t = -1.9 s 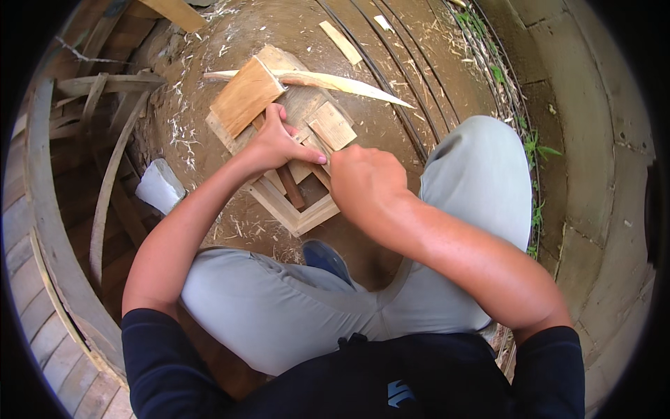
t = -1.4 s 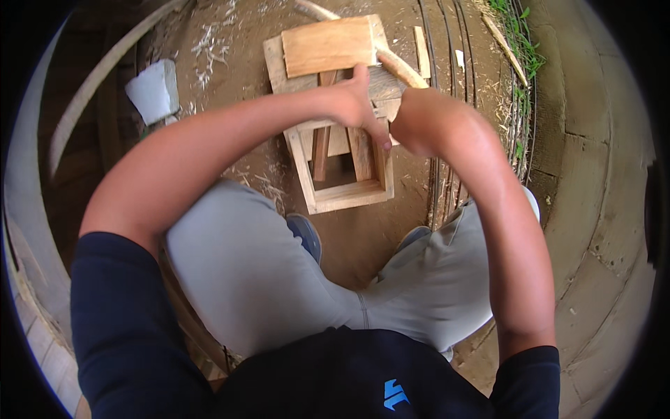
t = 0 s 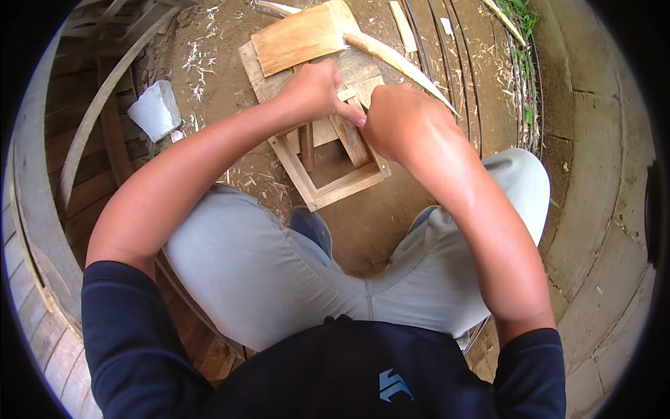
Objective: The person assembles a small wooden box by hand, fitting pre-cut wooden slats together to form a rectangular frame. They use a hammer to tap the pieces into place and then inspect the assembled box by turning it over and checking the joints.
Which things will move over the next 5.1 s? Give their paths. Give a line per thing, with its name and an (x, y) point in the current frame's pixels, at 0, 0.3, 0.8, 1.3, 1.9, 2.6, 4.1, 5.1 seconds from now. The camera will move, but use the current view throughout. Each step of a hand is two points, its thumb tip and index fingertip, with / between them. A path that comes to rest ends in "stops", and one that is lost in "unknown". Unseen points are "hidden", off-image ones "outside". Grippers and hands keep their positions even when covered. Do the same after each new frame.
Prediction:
left hand: (361, 128)/(332, 83) (367, 126)/(335, 99) (353, 129)/(329, 99) (355, 129)/(332, 96) (353, 128)/(334, 96) (346, 132)/(327, 97) unknown
right hand: (382, 133)/(386, 122) (385, 126)/(390, 125) (374, 149)/(373, 156) (376, 134)/(375, 116) (369, 137)/(371, 134) (367, 139)/(370, 120) (370, 132)/(376, 124) (383, 137)/(381, 136)

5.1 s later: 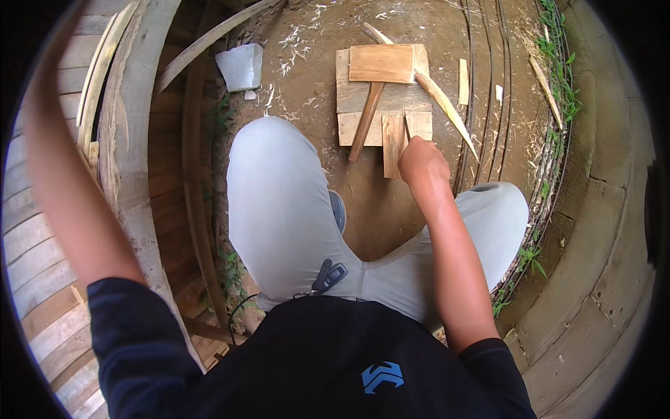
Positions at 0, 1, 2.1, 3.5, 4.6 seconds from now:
wide reddish wooden board: (381, 63) (302, 94) (317, 123) stops
left hand: outside (307, 113)/(280, 99) (393, 131)/(389, 123) stops
right hand: (414, 156)/(413, 156) (408, 158)/(415, 170) (404, 152)/(409, 162) (421, 166)/(425, 172) (409, 179)/(412, 182)

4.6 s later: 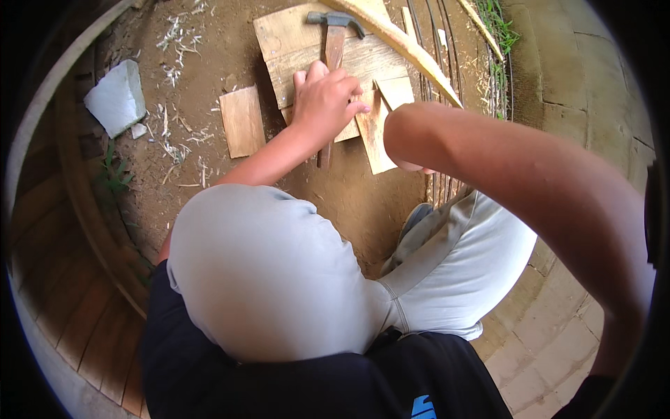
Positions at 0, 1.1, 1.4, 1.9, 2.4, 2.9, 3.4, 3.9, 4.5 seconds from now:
knife with curved blade: (386, 102) (436, 102) (447, 90) (423, 89) (421, 89) (445, 91) (426, 85) (424, 87) (423, 90)
small tapered wooden slat: (376, 132) (385, 106) (379, 69) (376, 70) (373, 67) (364, 64) (373, 77) (377, 81) (377, 82)
left hand: (366, 107)/(357, 94) (376, 93)/(363, 78) (367, 53)/(352, 36) (364, 56)/(348, 41) (364, 53)/(347, 37) (353, 44)/(334, 31) (363, 48)/(343, 40) (369, 56)/(348, 46) (368, 58)/(351, 48)
right hand: (417, 167)/(419, 169) (452, 136)/(454, 141) (464, 134)/(461, 138) (442, 128)/(443, 135) (442, 127)/(443, 134) (460, 120)/(460, 125) (447, 123)/(447, 124) (445, 123)/(445, 126) (443, 126)/(444, 130)

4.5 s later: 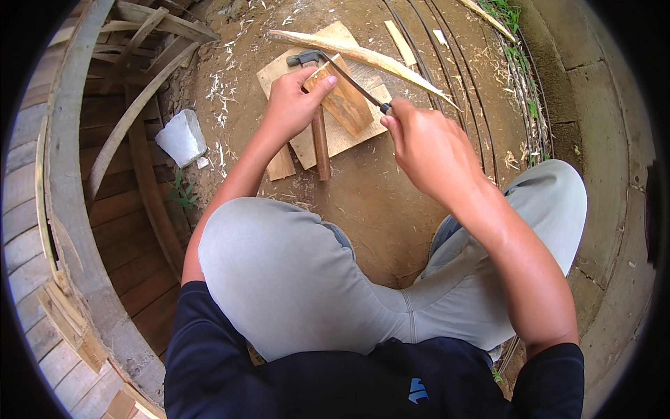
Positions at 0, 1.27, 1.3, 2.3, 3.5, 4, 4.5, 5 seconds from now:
knife with curved blade: (365, 92) (367, 94) (367, 94) (379, 103) (385, 99) (364, 95) (356, 101) (363, 83)
small tapered wooden slat: (342, 98) (344, 99) (344, 99) (334, 89) (365, 104) (341, 93) (334, 86) (339, 91)
left hand: (333, 81)/(327, 76) (335, 80)/(329, 77) (335, 80)/(329, 77) (339, 91)/(331, 80) (365, 113)/(362, 104) (346, 93)/(340, 86) (338, 90)/(331, 78) (346, 93)/(339, 81)
right hand: (393, 118)/(407, 123) (396, 121)/(408, 125) (396, 121)/(408, 126) (422, 135)/(429, 124) (406, 71)/(428, 65) (394, 85)/(406, 78) (391, 118)/(404, 119) (382, 57)/(414, 58)

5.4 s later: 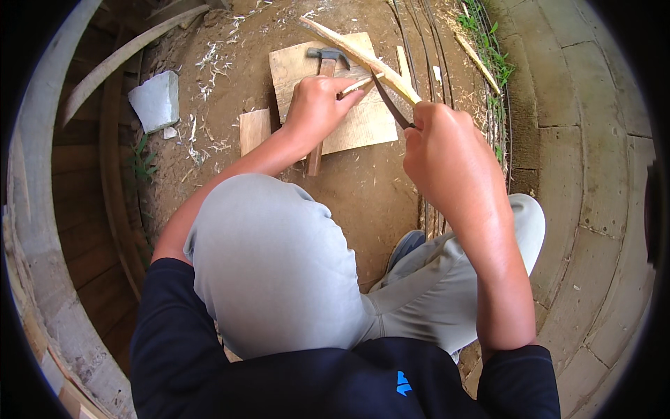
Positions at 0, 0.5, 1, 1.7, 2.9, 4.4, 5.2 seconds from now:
knife with curved blade: (396, 110) (415, 90) (397, 108) (410, 107) (392, 92) (391, 90) (369, 139)
small tapered wooden slat: (357, 88) (359, 94) (358, 87) (357, 95) (355, 90) (362, 87) (379, 87)
left hand: (360, 94)/(355, 82) (363, 98)/(358, 87) (359, 93)/(354, 81) (361, 99)/(356, 88) (358, 92)/(350, 81) (359, 78)/(340, 72) (395, 113)/(367, 155)
right hand: (430, 139)/(431, 139) (439, 83)/(451, 89) (426, 132)/(431, 133) (442, 109)/(450, 109) (410, 119)/(420, 124) (418, 130)/(416, 123) (380, 153)/(400, 134)

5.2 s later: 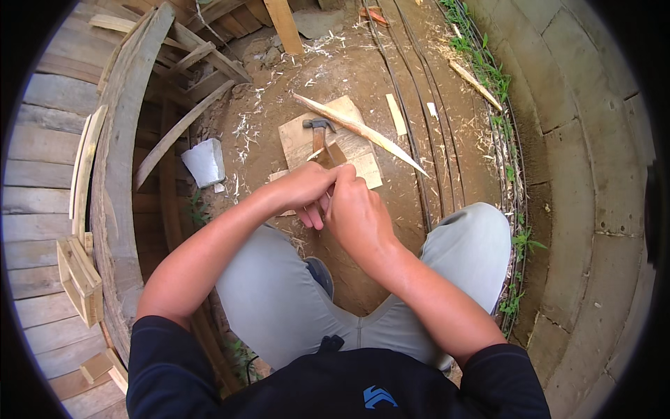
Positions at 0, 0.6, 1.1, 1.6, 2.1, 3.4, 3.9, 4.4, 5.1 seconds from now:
knife with curved blade: (328, 194) (327, 172) (319, 159) (320, 150) (321, 156) (324, 161) stops
small tapered wooden slat: (329, 156) (329, 156) (329, 145) (332, 139) (324, 151) stops
left hand: (343, 172)/(335, 204) (335, 177)/(320, 201) (310, 178)/(294, 189) (307, 164)/(296, 166) (310, 170)/(301, 172) (316, 177)/(307, 179) (319, 179)/(309, 182) stops
right hand: (336, 203)/(348, 187) (372, 155)/(376, 150) (334, 152)/(336, 150) (348, 160)/(351, 147) (390, 151)/(398, 136) (387, 204)/(401, 193) (387, 200)/(401, 186) (392, 206)/(404, 201) (386, 202)/(402, 195)

